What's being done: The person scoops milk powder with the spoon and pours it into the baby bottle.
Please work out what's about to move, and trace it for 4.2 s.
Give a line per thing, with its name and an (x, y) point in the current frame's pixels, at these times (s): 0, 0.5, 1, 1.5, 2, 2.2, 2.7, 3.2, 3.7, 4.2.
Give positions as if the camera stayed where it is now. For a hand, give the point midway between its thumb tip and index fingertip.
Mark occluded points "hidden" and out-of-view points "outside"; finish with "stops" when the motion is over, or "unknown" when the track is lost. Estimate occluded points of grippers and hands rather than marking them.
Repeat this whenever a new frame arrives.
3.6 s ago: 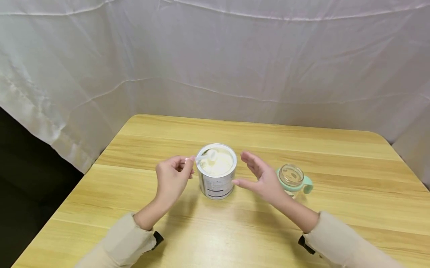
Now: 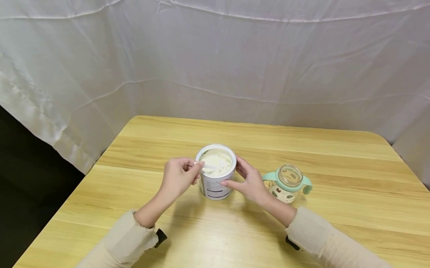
white plastic measuring spoon: (209, 166) (202, 164) (200, 164) (201, 165) (201, 165) (200, 163) (203, 161) (202, 159) (201, 160) hidden
left hand: (203, 169) (198, 165) (196, 164) (197, 165) (197, 164) (194, 163) (190, 163) (186, 163) (185, 163) unknown

